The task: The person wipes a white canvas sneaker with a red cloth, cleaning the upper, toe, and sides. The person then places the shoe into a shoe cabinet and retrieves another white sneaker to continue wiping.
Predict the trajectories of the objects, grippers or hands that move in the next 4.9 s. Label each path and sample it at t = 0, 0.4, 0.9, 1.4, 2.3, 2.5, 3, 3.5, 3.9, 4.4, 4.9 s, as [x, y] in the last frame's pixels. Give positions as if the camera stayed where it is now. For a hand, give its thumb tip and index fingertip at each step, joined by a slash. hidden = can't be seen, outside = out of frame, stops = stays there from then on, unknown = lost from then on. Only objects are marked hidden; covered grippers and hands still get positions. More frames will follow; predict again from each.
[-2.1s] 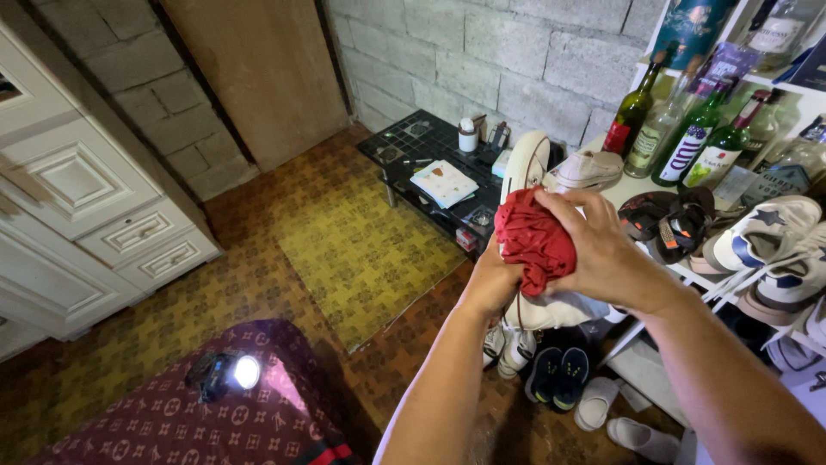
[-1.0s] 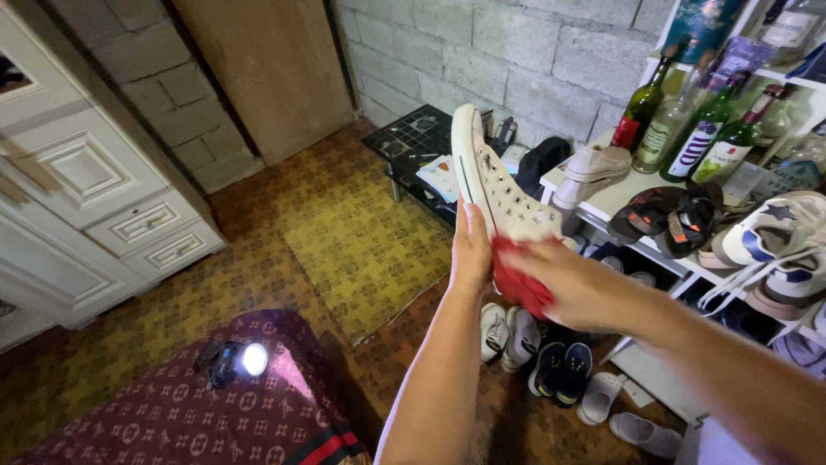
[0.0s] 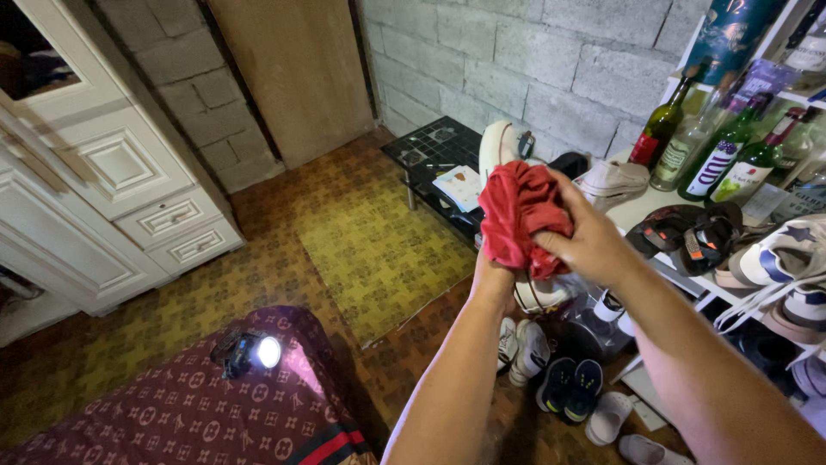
white canvas high-top sneaker: [514, 213] [528, 235] [518, 219] [544, 225] [512, 226] [491, 209] [473, 194] [480, 231] [452, 202] [433, 172] [424, 152]
red cloth: [523, 217] [557, 192] [558, 230] [569, 221] [544, 265] [531, 249] [489, 240] [533, 160] [460, 135] [531, 201] [453, 184]
left hand: [512, 219]/[520, 208] [496, 218]/[496, 206] [539, 229]/[482, 211] [582, 237]/[518, 213] [542, 265]/[493, 224] [503, 240]/[481, 211] [474, 227]/[449, 202] [469, 230]/[462, 217] [444, 195]/[436, 186] [405, 170]/[409, 163] [416, 166]/[428, 162]
right hand: [541, 238]/[553, 175] [594, 195]/[600, 163] [570, 261]/[574, 202] [601, 241]/[586, 212] [549, 272]/[543, 232] [532, 250]/[530, 213] [490, 254]/[498, 219] [541, 163]/[543, 123] [450, 161]/[454, 123] [524, 214]/[518, 188] [445, 208]/[442, 178]

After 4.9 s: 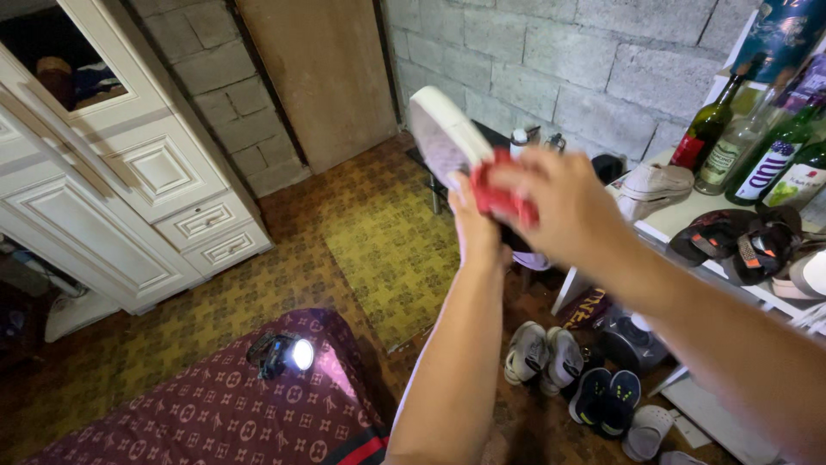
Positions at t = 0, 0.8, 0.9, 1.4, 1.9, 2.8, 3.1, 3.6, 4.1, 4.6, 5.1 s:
white canvas high-top sneaker: [465, 158] [474, 182] [482, 172] [524, 194] [593, 233] [598, 245] [587, 244] [582, 265] [573, 243] [582, 267] [579, 272]
red cloth: [501, 191] [515, 217] [537, 222] [543, 272] [669, 205] [710, 175] [654, 217] [687, 178] [563, 282] [639, 91] [560, 152]
left hand: [458, 171]/[467, 167] [448, 164]/[493, 158] [436, 166]/[473, 157] [500, 193]/[538, 187] [565, 242]/[602, 232] [556, 255]/[599, 247] [559, 257]/[601, 250] [542, 258]/[580, 260] [559, 277]/[562, 252] [557, 307]/[554, 242] [556, 304]/[560, 254]
right hand: [491, 215]/[489, 185] [523, 251]/[495, 214] [546, 253]/[524, 221] [551, 298]/[527, 287] [655, 224]/[651, 199] [700, 197]/[717, 163] [651, 242]/[651, 204] [685, 188]/[702, 159] [577, 301]/[545, 297] [658, 120]/[628, 75] [569, 198]/[551, 188]

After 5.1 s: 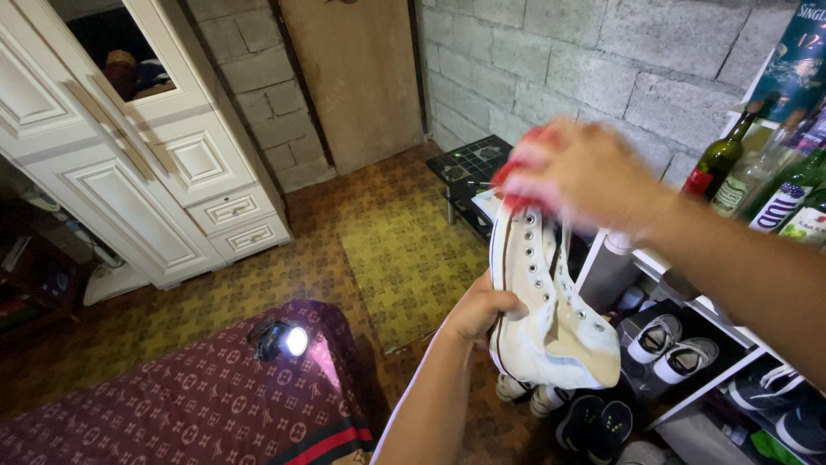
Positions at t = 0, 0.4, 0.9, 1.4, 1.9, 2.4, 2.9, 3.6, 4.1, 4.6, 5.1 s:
white canvas high-top sneaker: [545, 284] [541, 271] [507, 247] [507, 247] [470, 234] [503, 237] [485, 231] [485, 229] [507, 239] [509, 250] [529, 262]
red cloth: [527, 168] [553, 108] [605, 151] [523, 160] [576, 298] [518, 195] [615, 203] [536, 261] [618, 201] [596, 229] [581, 258]
left hand: [517, 311]/[531, 266] [515, 302]/[536, 268] [491, 285]/[514, 248] [499, 282]/[508, 231] [472, 266]/[460, 225] [504, 266]/[501, 226] [495, 252]/[470, 219] [502, 263]/[472, 221] [499, 264]/[477, 225] [487, 271]/[478, 232] [494, 278]/[502, 241]
right hand: [531, 211]/[517, 200] [586, 143]/[549, 105] [637, 171]/[598, 144] [545, 186]/[515, 146] [586, 314]/[554, 286] [530, 216]/[514, 168] [612, 219]/[607, 173] [550, 292]/[524, 259] [613, 224]/[612, 191] [599, 222]/[598, 198] [546, 274]/[534, 251]

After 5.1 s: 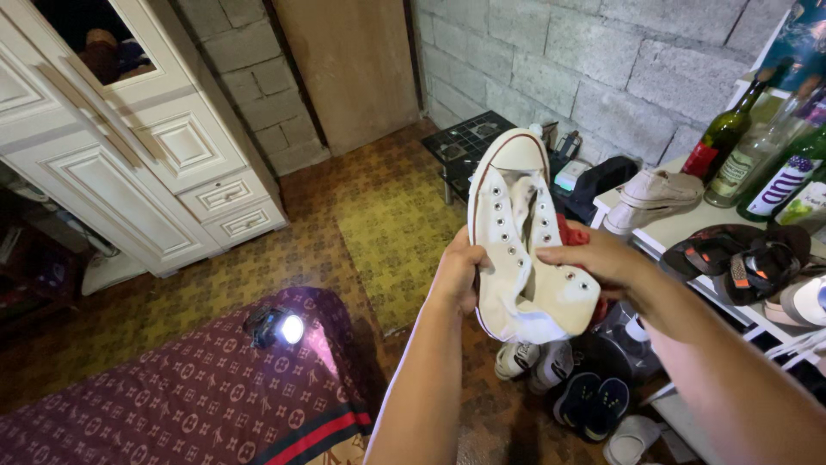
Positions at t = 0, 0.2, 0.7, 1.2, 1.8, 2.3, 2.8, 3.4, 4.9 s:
white canvas high-top sneaker: [523, 243] [528, 243] [555, 222] [540, 225] [542, 238] [543, 254] [543, 245] [529, 224] [527, 202]
red cloth: [576, 238] [581, 249] [609, 246] [589, 250] [589, 256] [595, 262] [591, 253] [572, 258] [527, 214]
left hand: [487, 261]/[494, 222] [503, 233]/[468, 196] [503, 247]/[513, 238] [528, 263]/[522, 260] [528, 226]/[530, 225] [521, 218]/[530, 223] [516, 221]/[549, 205] [539, 214]/[550, 214] [456, 177]/[534, 152]
right hand: [540, 255]/[528, 231] [545, 253]/[539, 233] [575, 245]/[582, 227] [559, 257]/[566, 237] [558, 265]/[565, 245] [569, 272]/[577, 253] [570, 262]/[576, 247] [552, 266]/[559, 258] [530, 240]/[520, 199]

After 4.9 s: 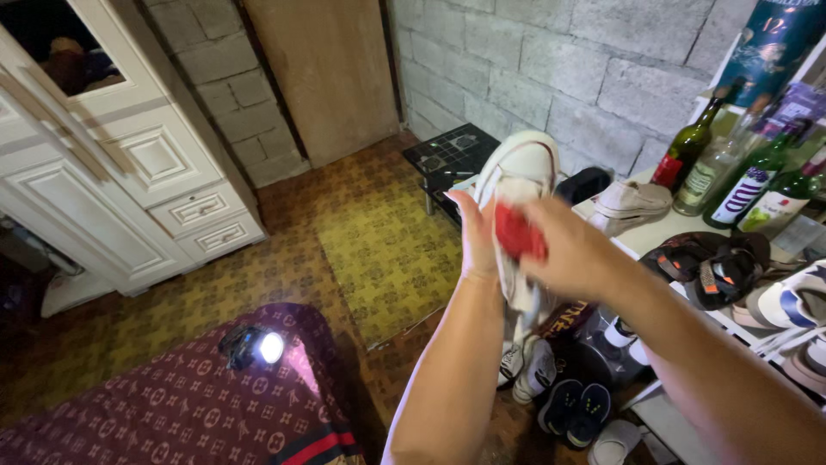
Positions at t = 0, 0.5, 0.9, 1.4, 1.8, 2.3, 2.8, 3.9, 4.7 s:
white canvas high-top sneaker: [519, 220] [532, 207] [516, 205] [520, 217] [515, 222] [528, 223] [510, 218] [538, 221] [557, 233]
red cloth: [519, 232] [616, 130] [513, 228] [619, 152] [495, 284] [570, 163] [547, 321] [610, 164] [622, 175]
left hand: [448, 193]/[525, 170] [466, 177]/[540, 150] [447, 180]/[528, 161] [437, 189]/[521, 156] [445, 204]/[526, 170] [458, 188]/[542, 156] [439, 184]/[518, 163] [511, 189]/[552, 177] [549, 204]/[567, 183]
right hand: [522, 258]/[512, 217] [620, 152]/[618, 103] [524, 255]/[503, 215] [607, 154]/[623, 105] [509, 306]/[487, 269] [577, 177]/[563, 138] [561, 334]/[520, 307] [575, 172]/[612, 126] [584, 163]/[597, 138]

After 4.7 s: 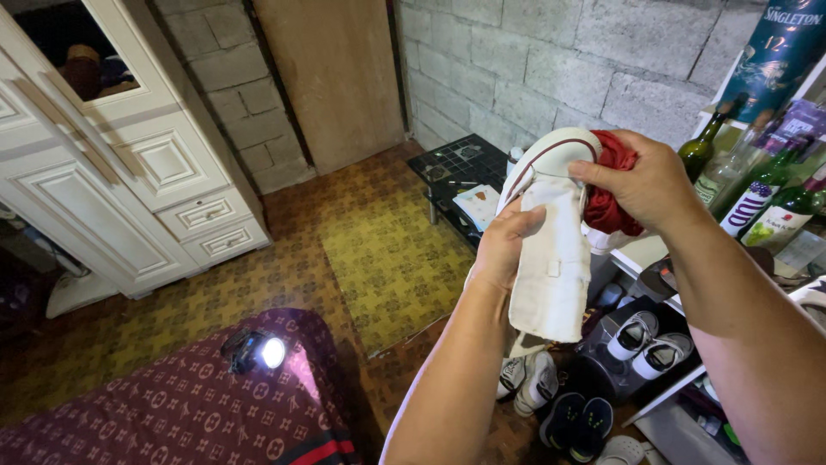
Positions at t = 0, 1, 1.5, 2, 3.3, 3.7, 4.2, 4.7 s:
white canvas high-top sneaker: [550, 239] [525, 230] [519, 237] [512, 240] [537, 240] [537, 217] [531, 241] [525, 216]
red cloth: [610, 183] [631, 157] [598, 178] [601, 191] [616, 188] [613, 178] [606, 177] [601, 163]
left hand: [542, 212]/[559, 192] [519, 196]/[535, 190] [536, 189]/[541, 183] [546, 188]/[553, 187] [524, 254]/[506, 238] [503, 222]/[503, 214] [539, 259]/[514, 241] [508, 253]/[488, 223]
right hand: [574, 172]/[587, 148] [616, 182]/[600, 183] [568, 173]/[578, 140] [580, 170]/[577, 150] [586, 182]/[598, 156] [582, 173]/[598, 143] [574, 175]/[587, 144] [570, 159]/[588, 125]

